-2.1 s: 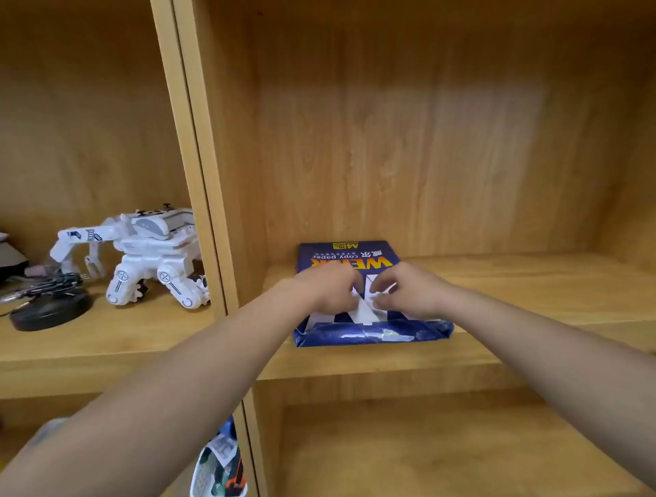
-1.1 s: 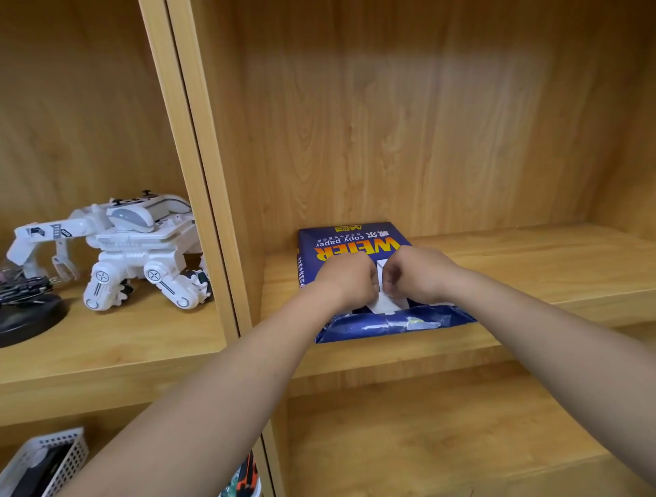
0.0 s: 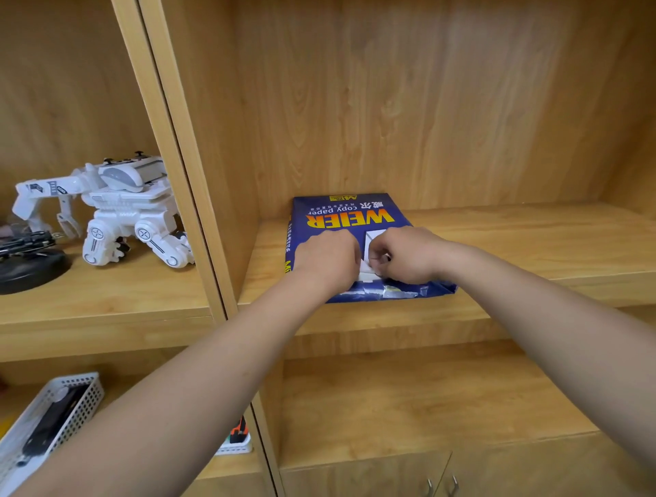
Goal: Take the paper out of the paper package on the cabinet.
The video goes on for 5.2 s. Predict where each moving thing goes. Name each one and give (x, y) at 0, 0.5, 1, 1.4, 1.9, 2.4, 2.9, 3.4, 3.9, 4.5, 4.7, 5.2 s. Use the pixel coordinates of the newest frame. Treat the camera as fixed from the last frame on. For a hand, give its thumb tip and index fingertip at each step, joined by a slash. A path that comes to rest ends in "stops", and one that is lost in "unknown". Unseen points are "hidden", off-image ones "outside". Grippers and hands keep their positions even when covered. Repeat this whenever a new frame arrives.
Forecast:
blue copy paper package: (359, 242) (362, 241) (360, 242) (361, 242) (362, 242) (363, 241) (364, 242) (362, 246) (368, 247) stops
left hand: (344, 261)/(356, 264) (351, 268)/(353, 273) (351, 269)/(355, 273) (350, 270)/(354, 274) (360, 273)/(359, 275) (362, 276)/(360, 277) (364, 279)/(362, 281) (369, 311)/(369, 312) (373, 338)/(372, 338) (360, 394)/(370, 353) (355, 410)/(361, 361) (288, 320)/(309, 314)
right hand: (378, 261)/(379, 271) (383, 267)/(371, 248) (378, 254)/(378, 264) (380, 261)/(380, 270) (382, 269)/(383, 275) (386, 276)/(389, 279) (390, 290)/(386, 289) (391, 310)/(389, 310) (400, 342)/(394, 344) (419, 418)/(404, 365) (426, 428)/(407, 384) (456, 310)/(441, 299)

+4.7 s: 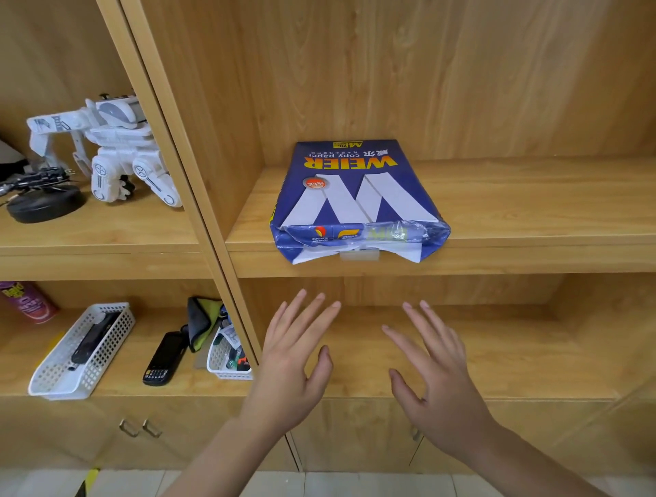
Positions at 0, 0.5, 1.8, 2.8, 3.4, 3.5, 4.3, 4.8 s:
left hand: (326, 345)/(336, 302) (263, 256)/(284, 253) (298, 228)/(312, 209) (319, 249)/(314, 225) (318, 246)/(316, 225) (319, 241)/(316, 226) (314, 211)/(313, 215) (311, 219)/(325, 226)
right hand: (392, 367)/(380, 328) (431, 257)/(420, 246) (424, 229)/(416, 207) (397, 251)/(408, 218) (389, 234)/(386, 223) (386, 235)/(380, 228) (395, 228)/(383, 212) (405, 218)/(393, 221)

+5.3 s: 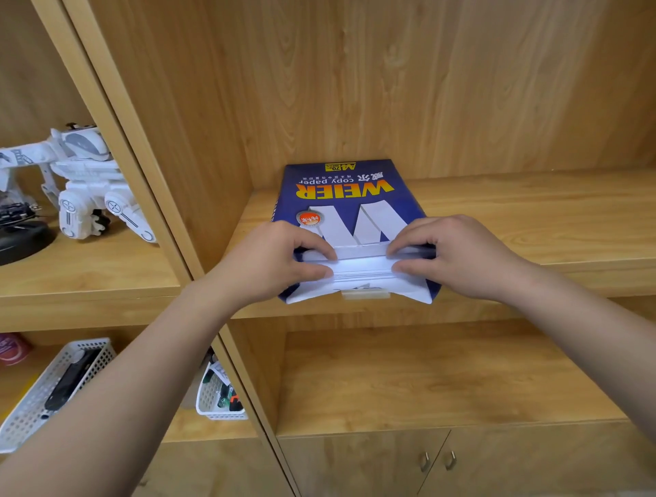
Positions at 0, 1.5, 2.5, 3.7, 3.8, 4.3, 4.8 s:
left hand: (334, 270)/(337, 259) (331, 268)/(340, 260) (328, 263)/(340, 261) (336, 256)/(338, 264) (335, 255)/(338, 262) (333, 252)/(333, 259) (319, 271)/(317, 270)
right hand: (395, 264)/(387, 256) (394, 265)/(386, 259) (398, 259)/(390, 261) (401, 266)/(393, 264) (401, 265)/(393, 264) (402, 255)/(400, 263) (410, 255)/(407, 263)

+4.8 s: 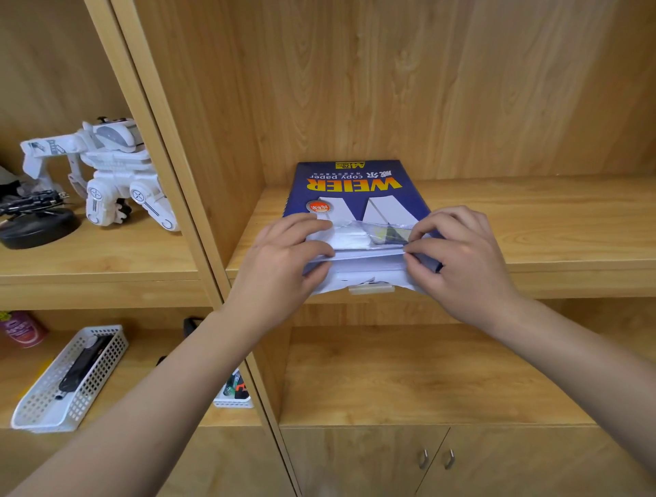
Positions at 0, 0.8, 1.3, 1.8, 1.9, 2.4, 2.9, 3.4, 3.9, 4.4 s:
white paper sheets: (364, 254) (373, 277) (396, 294) (406, 323) (404, 333) (326, 439) outside outside outside outside
left hand: (328, 260)/(326, 260) (320, 299)/(323, 295) (376, 375)/(323, 328) (386, 358)/(333, 302) (380, 365)/(322, 304) outside/(226, 426) outside unknown
right hand: (414, 248)/(412, 256) (456, 293)/(443, 290) (473, 331)/(464, 328) (483, 374)/(464, 367) (483, 391)/(462, 381) outside outside/(560, 411) outside outside outside

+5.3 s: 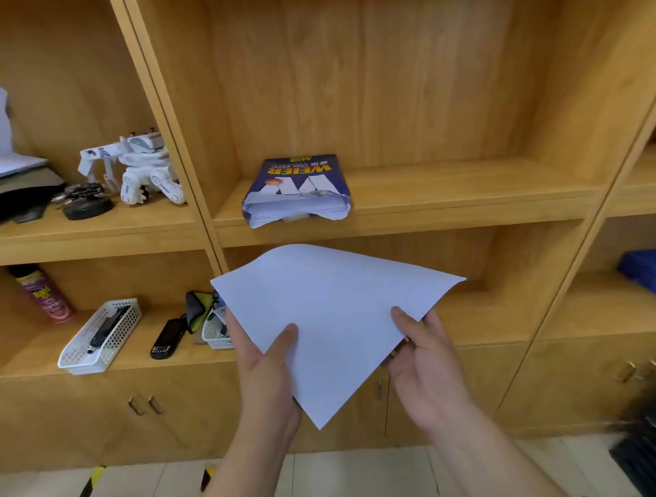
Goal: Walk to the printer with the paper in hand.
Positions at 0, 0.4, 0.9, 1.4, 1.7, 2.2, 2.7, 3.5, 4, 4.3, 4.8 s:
white paper sheets: (330, 313) (472, 349) (536, 417) outside outside hidden hidden hidden hidden hidden hidden
left hand: (294, 326)/(253, 285) (377, 324)/(392, 322) (471, 399)/(484, 377) (514, 467)/(541, 458) outside unknown
right hand: (390, 312)/(391, 284) (526, 324)/(509, 299) (607, 435)/(597, 411) outside outside unknown

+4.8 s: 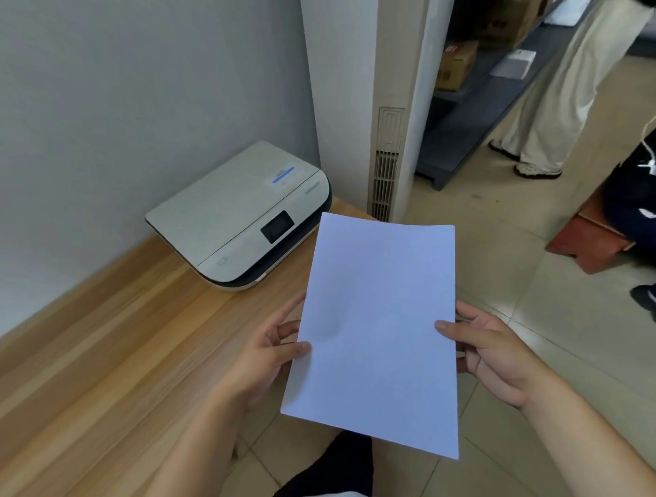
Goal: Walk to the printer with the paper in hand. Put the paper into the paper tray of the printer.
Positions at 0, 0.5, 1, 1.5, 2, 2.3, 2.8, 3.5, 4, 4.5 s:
white paper sheets: (379, 326) (375, 216) (383, 168) (394, 169) (407, 171) (404, 181) (400, 183) (406, 180) (422, 183) (430, 187)
printer paper tray: hidden hidden hidden (292, 253) (292, 253) (292, 256) (291, 256) (293, 259) (292, 260) (309, 261)
left hand: (308, 348)/(308, 294) (322, 239)/(324, 204) (305, 226)/(299, 222) (329, 253)/(320, 253) (325, 256)/(302, 239) (320, 257)/(297, 243) (319, 257)/(298, 239) (318, 263)/(302, 245) (318, 254)/(304, 245) (349, 264)/(332, 261)
right hand: (437, 327)/(420, 308) (416, 209)/(403, 199) (414, 159)/(401, 153) (419, 160)/(407, 155) (433, 165)/(422, 157) (430, 176)/(421, 167) (427, 180)/(418, 170) (432, 178)/(424, 169) (449, 180)/(441, 171) (457, 182)/(446, 175)

